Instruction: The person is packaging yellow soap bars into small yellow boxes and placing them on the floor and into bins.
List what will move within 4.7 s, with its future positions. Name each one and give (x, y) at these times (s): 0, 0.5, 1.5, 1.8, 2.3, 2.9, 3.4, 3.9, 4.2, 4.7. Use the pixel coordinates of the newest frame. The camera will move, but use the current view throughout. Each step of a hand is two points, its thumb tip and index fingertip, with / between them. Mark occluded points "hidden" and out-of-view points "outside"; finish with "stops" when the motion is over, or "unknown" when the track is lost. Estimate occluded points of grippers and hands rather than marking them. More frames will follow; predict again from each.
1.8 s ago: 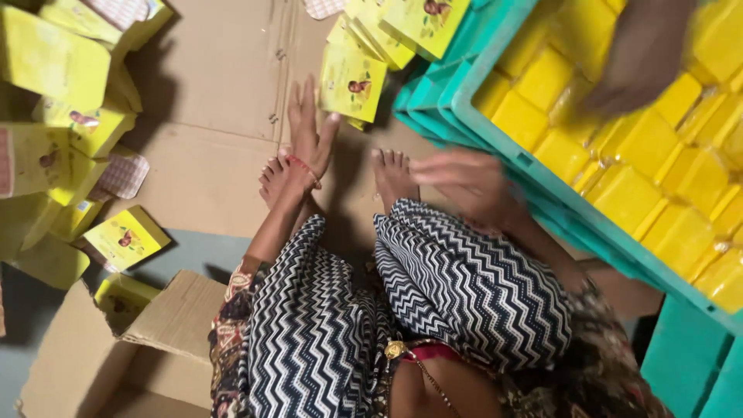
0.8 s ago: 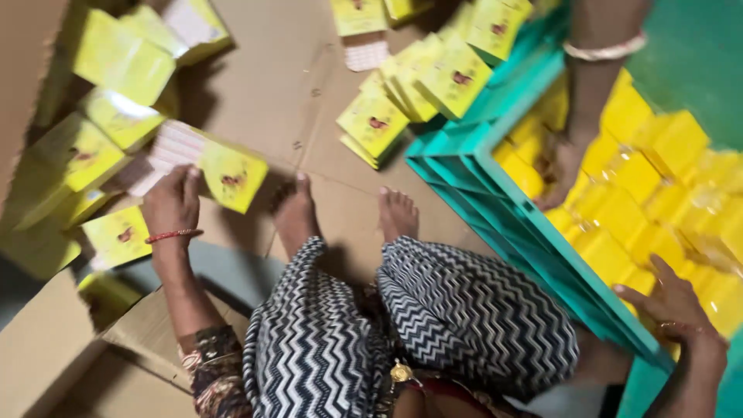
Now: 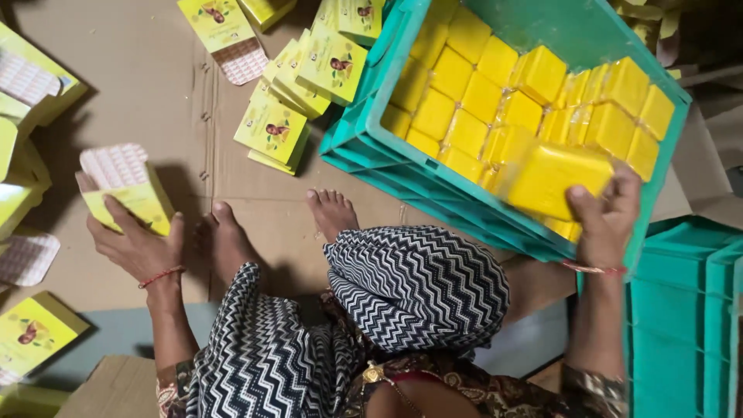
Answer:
yellow soap box: (130, 202) (219, 255) (234, 257) (228, 247) (280, 216) (291, 229) (298, 231) (295, 227) (299, 228) (289, 222)
wrapped yellow soap bar: (557, 181) (270, 206) hidden hidden (283, 217) hidden hidden hidden hidden hidden
left hand: (176, 221)/(105, 208) (251, 287)/(226, 248) (266, 283)/(246, 251) (267, 270)/(231, 241) (265, 237)/(250, 220) (288, 249)/(276, 226) (278, 247)/(296, 232) (295, 244)/(295, 228) (291, 244)/(294, 229) (264, 237)/(264, 219)
right hand: (564, 189)/(589, 174) (287, 205)/(280, 158) (272, 237)/(257, 210) (265, 239)/(251, 194) (308, 226)/(299, 171) (303, 241)/(291, 208) (308, 238)/(304, 232) (313, 244)/(304, 227) (313, 240)/(300, 232) (315, 219)/(291, 229)

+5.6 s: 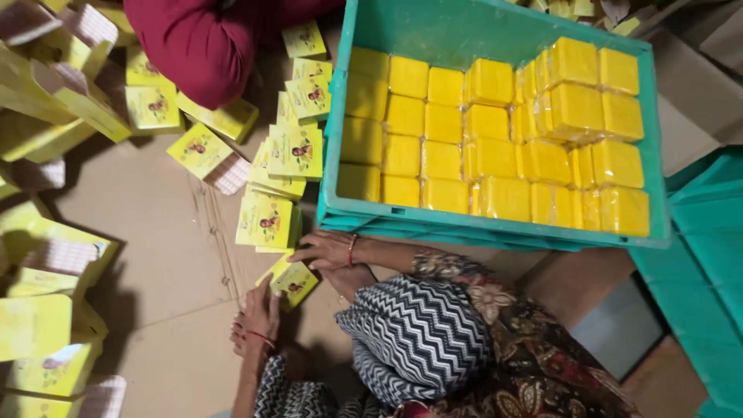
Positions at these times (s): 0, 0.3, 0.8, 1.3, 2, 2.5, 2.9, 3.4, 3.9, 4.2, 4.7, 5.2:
yellow soap box: (290, 281) (294, 283) (223, 209) (268, 199) stops
yellow soap box: hidden hidden hidden hidden hidden (190, 323) (185, 321) (210, 338) (228, 328) (227, 325) (252, 305) (270, 293)
wrapped yellow soap bar: hidden hidden hidden hidden hidden (650, 187) (550, 82) (234, 295) (230, 272) (226, 296) (246, 287) (271, 294)
left hand: (278, 294)/(269, 275) (277, 295)/(265, 277) (202, 232)/(180, 214) (237, 233)/(202, 212) (247, 296)/(248, 299) (105, 340)/(104, 333) (197, 321)/(146, 339) (242, 350)/(182, 342) (258, 349)/(211, 321) (260, 343)/(213, 320) (282, 320)/(222, 316) (255, 330)/(233, 319)
right hand: (314, 269)/(292, 261) (307, 273)/(289, 255) (361, 268)/(338, 251) (331, 252)/(326, 244) (595, 149)/(650, 93) (653, 136)/(688, 104) (597, 88)/(592, 43) (257, 283)/(230, 244) (253, 271)/(241, 240) (254, 302)/(242, 280) (280, 297)/(266, 254) (304, 282)/(285, 250)

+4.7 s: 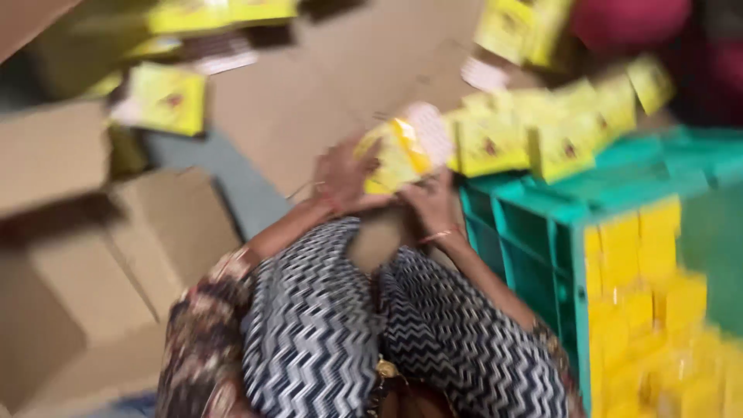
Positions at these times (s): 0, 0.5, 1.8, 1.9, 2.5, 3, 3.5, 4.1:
yellow soap box: (391, 157) (410, 171) (426, 170) (425, 171) (424, 176) (430, 173) stops
wrapped yellow soap bar: (409, 144) (410, 172) hidden hidden hidden hidden hidden hidden
left hand: (389, 195)/(380, 135) (395, 184)/(386, 151) (404, 165)/(417, 146) (402, 168)/(420, 150) (384, 173)/(414, 175) (393, 172)/(428, 176) (406, 182)/(428, 163) (398, 179)/(426, 175)
right hand: (408, 181)/(439, 147) (417, 193)/(444, 162) (419, 176)/(424, 167) (420, 175)/(424, 167) (429, 200)/(416, 187) (437, 194)/(428, 184) (426, 191)/(438, 170) (435, 197)/(426, 183)

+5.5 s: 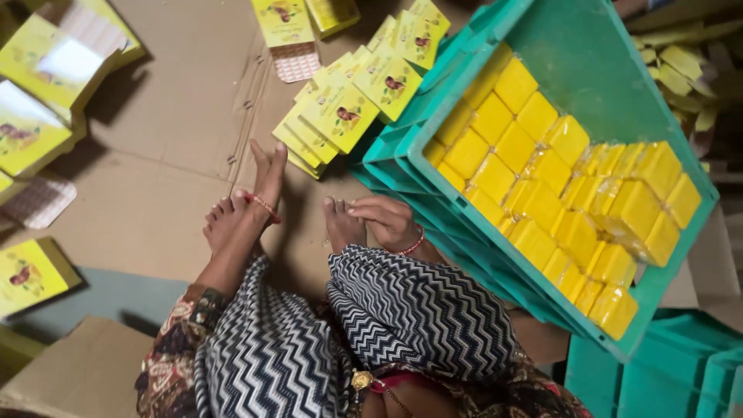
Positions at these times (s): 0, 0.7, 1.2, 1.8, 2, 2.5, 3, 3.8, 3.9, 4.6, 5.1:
yellow soap box: (313, 125) (307, 123) (325, 101) (374, 105) stops
yellow soap box: (340, 114) (331, 104) (351, 77) (400, 85) stops
yellow soap box: hidden hidden hidden hidden outside (162, 152) (148, 160) (241, 238) (243, 242) (270, 219) (285, 200)
wrapped yellow soap bar: hidden hidden hidden hidden hidden (607, 330) (619, 321) (318, 208) (301, 211) (290, 205) (284, 201)
yellow soap box: (300, 142) (291, 133) (307, 114) (356, 116) stops
yellow soap box: (303, 163) (293, 146) (288, 137) (343, 140) stops
yellow soap box: (388, 81) (357, 67) (366, 33) (412, 55) (412, 55) hidden hidden hidden hidden hidden hidden
left hand: (288, 150)/(254, 138) (306, 127)/(266, 132) (319, 118)/(290, 119) (156, 207)/(141, 195) (238, 244)/(238, 238) (220, 210)/(201, 201) (187, 194)/(119, 161) (242, 287)/(222, 226) (238, 290)/(220, 230) (262, 260)/(236, 209) (278, 242)/(245, 196)
right hand: (365, 213)/(355, 210) (327, 256)/(314, 253) (322, 267)/(314, 267) (525, 285)/(513, 259) (576, 232)/(579, 223) (555, 299)/(582, 279) (614, 310)/(651, 302) (346, 210)/(352, 155) (325, 206)/(323, 158) (296, 217)/(332, 167) (294, 223)/(306, 196)

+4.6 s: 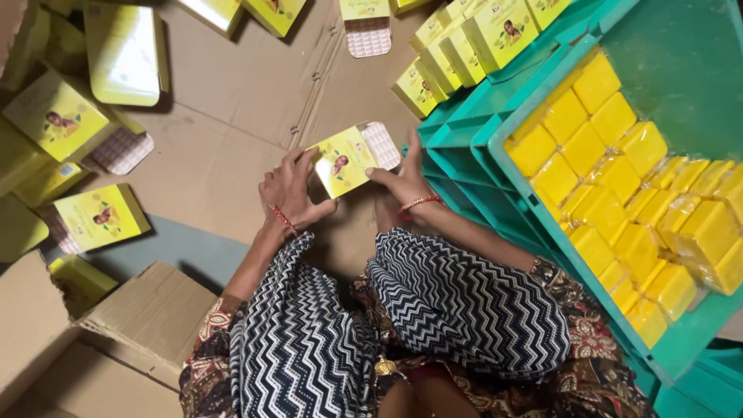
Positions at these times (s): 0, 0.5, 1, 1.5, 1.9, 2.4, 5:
yellow soap box: (344, 163) (355, 147) (362, 170) (359, 171) (359, 177) (357, 172) (368, 84)
wrapped yellow soap bar: (365, 150) (355, 147) (363, 168) hidden hidden hidden hidden
left hand: (329, 202)/(312, 147) (345, 187)/(320, 136) (343, 165)/(339, 146) (347, 172)/(353, 159) (349, 199)/(356, 162) (351, 185)/(353, 165) (278, 196)/(220, 183)
right hand: (370, 163)/(414, 116) (361, 171)/(376, 144) (390, 186)/(385, 146) (371, 177)/(368, 163) (382, 185)/(375, 173) (369, 183)/(369, 169) unknown

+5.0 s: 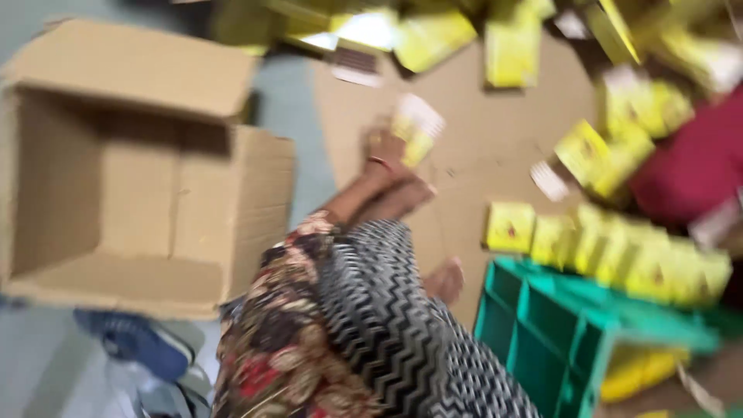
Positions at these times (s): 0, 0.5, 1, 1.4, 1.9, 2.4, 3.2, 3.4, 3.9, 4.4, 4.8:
yellow soap box: (413, 134) (476, 137) (524, 166) (534, 197) (504, 196) (523, 196) (507, 212) (500, 208) (496, 214) (505, 219) (505, 217)
wrapped yellow soap bar: hidden hidden outside (610, 264) (537, 212) (536, 199) (506, 213) (496, 212) hidden hidden hidden
left hand: (423, 173)/(409, 121) (458, 163)/(482, 113) (489, 193)/(535, 150) (493, 211)/(551, 186) (469, 213)/(523, 195) (487, 217)/(536, 193) (513, 198)/(519, 185) (495, 201)/(506, 192) (478, 197)/(500, 209) (487, 217)/(505, 210) (490, 214)/(512, 216)

